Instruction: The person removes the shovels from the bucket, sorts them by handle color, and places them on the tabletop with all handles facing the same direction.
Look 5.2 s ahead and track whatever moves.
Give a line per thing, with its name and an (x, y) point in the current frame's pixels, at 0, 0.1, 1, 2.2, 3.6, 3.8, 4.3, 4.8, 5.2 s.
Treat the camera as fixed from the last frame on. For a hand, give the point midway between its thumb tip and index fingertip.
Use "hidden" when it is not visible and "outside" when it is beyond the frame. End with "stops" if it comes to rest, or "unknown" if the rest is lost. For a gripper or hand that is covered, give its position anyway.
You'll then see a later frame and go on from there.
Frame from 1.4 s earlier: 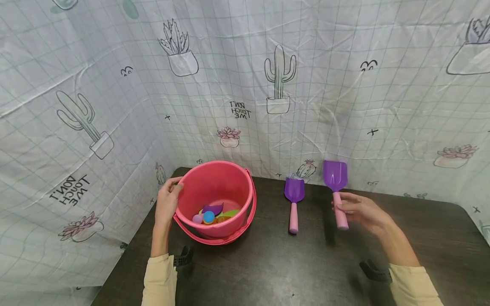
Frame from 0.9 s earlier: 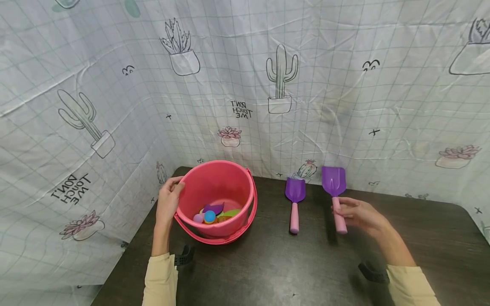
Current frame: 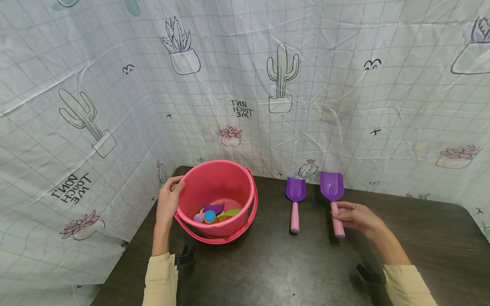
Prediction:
purple shovel with pink handle: (334, 203) (334, 203) (330, 209) (327, 212) (328, 212) (320, 214) stops
right hand: (341, 209) (341, 209) (340, 213) (336, 215) (340, 214) (342, 209) (342, 200) (333, 187) (326, 182)

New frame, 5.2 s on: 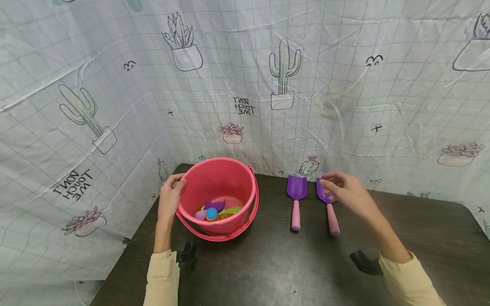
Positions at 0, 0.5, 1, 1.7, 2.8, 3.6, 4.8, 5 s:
right hand: (328, 179) (310, 177) (289, 176) (265, 180) (236, 188) (224, 193) (214, 201) (211, 204)

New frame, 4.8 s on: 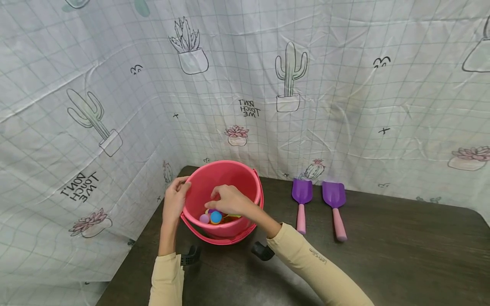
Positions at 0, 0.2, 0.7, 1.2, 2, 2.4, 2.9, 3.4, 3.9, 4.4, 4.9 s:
purple shovel with pink handle: (206, 218) (206, 218) (206, 218) (206, 218) (206, 218) (212, 214) (215, 207) (221, 205) (225, 211) (221, 216) (217, 219)
right hand: (218, 204) (215, 206) (214, 212) (213, 213) (215, 213) (217, 214) (218, 208) (222, 203) (229, 205) (232, 198) (237, 195)

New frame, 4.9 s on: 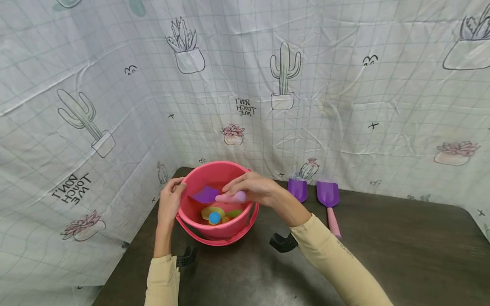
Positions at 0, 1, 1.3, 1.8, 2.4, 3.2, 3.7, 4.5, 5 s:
purple shovel with pink handle: (217, 198) (243, 175) (264, 164) (302, 160) (326, 165) (348, 163) (363, 175) (368, 207) (368, 211)
right hand: (234, 191) (258, 177) (273, 170) (308, 160) (332, 164) (355, 164) (370, 176) (371, 209) (375, 212)

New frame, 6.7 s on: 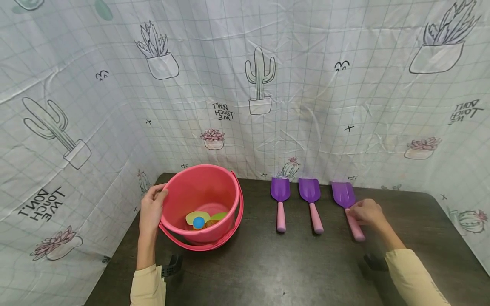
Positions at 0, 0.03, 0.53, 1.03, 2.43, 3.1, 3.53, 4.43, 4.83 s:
right hand: (357, 212) (357, 212) (358, 194) (343, 177) (291, 181) (257, 187) (233, 190) (219, 183) (210, 184)

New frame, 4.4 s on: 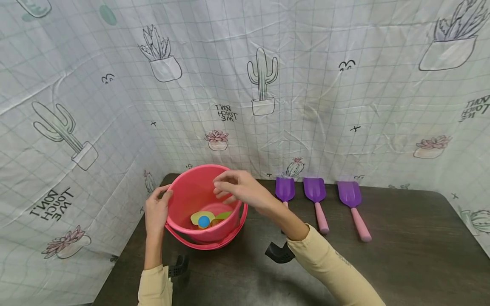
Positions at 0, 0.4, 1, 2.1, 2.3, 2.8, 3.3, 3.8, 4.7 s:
green shovel with orange handle: (219, 218) (219, 218) (219, 218) (219, 218) (219, 218) (219, 218) (214, 216) (207, 213) (207, 199)
right hand: (222, 184) (214, 185) (205, 194) (211, 208) (212, 209) (219, 212) (221, 214) (223, 207) (220, 199)

